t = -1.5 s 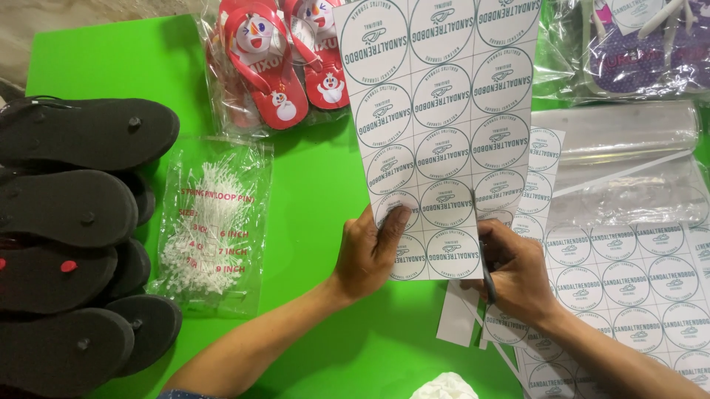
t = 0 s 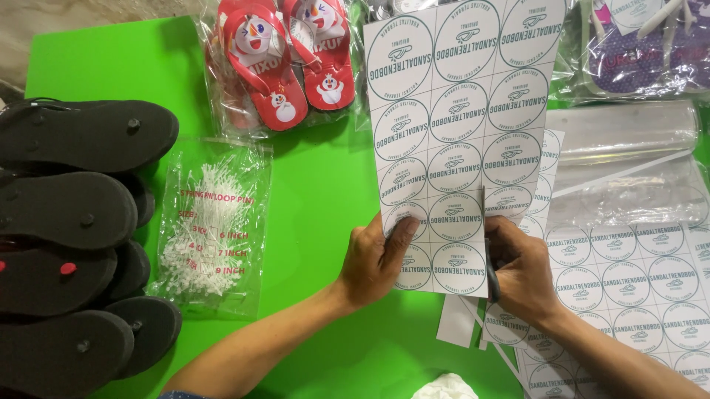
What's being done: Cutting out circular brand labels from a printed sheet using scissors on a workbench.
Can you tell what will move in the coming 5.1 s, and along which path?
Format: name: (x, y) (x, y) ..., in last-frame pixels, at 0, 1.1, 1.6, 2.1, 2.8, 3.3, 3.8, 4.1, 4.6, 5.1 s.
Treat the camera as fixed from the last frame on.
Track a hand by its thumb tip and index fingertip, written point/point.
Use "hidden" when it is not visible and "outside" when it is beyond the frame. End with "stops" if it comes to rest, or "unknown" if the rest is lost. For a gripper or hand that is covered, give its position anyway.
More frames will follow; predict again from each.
printed sheet of circular labels: (457, 150) (467, 153) (461, 155) (440, 167) (444, 172) (444, 176) (449, 181) (449, 181) (455, 189) (454, 189)
left hand: (414, 219)/(407, 245) (420, 224)/(411, 246) (425, 229)/(414, 245) (389, 201)/(384, 223) (397, 200)/(388, 227) (399, 202)/(391, 228) (402, 205)/(393, 232) (402, 205)/(393, 232) (404, 215)/(396, 239) (403, 216)/(395, 239)

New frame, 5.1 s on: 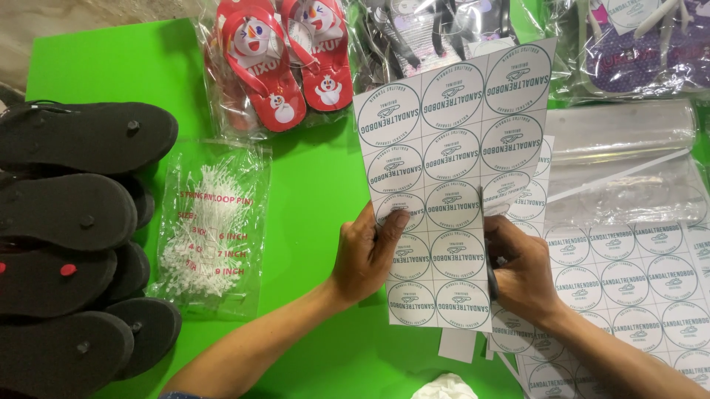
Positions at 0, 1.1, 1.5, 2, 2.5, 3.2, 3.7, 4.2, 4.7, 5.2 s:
printed sheet of circular labels: (451, 188) (452, 197) (443, 205) (446, 213) (445, 213) (447, 221) (450, 229) (451, 233) (450, 231) (451, 238)
left hand: (401, 216)/(393, 238) (407, 218)/(400, 230) (395, 210)/(383, 234) (398, 213)/(384, 237) (399, 213)/(385, 237) (402, 217)/(390, 240) (406, 221)/(392, 243) (409, 221)/(395, 243) (407, 222)/(394, 243) (414, 224)/(398, 246)

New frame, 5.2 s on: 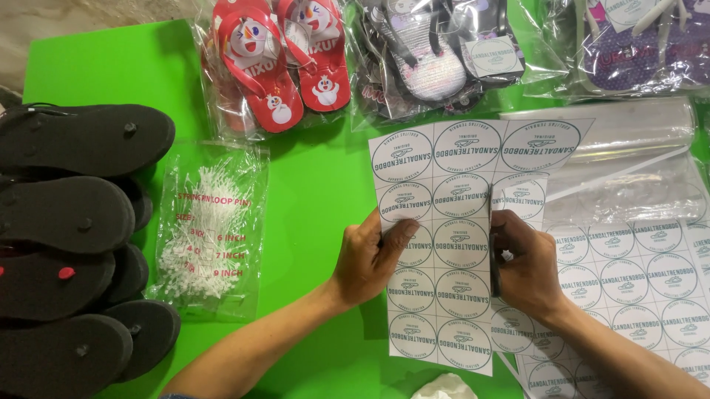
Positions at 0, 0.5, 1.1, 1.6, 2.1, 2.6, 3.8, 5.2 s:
printed sheet of circular labels: (449, 238) (444, 241) (444, 253) (442, 251) (443, 260) (442, 257) (441, 270) (443, 273)
left hand: (412, 225)/(396, 247) (397, 213)/(390, 232) (407, 215)/(390, 244) (404, 213)/(388, 241) (407, 218)/(391, 243) (406, 219)/(392, 243) (419, 226)/(401, 252) (423, 231)/(403, 253)

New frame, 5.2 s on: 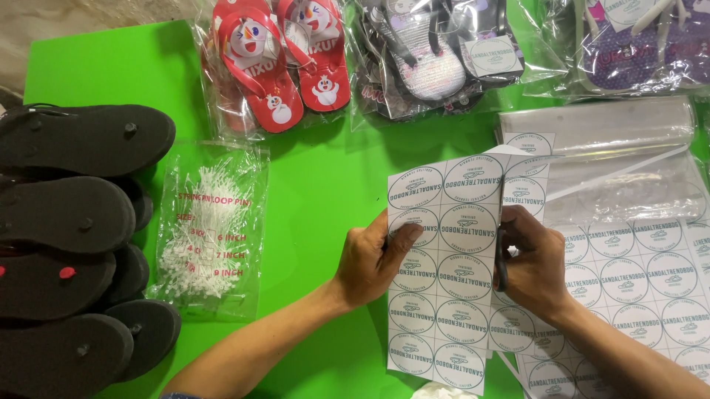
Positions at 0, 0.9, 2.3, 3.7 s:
right hand: (470, 264)/(481, 221) (474, 269)/(484, 219) (476, 247)/(490, 218) (477, 245)/(489, 213)

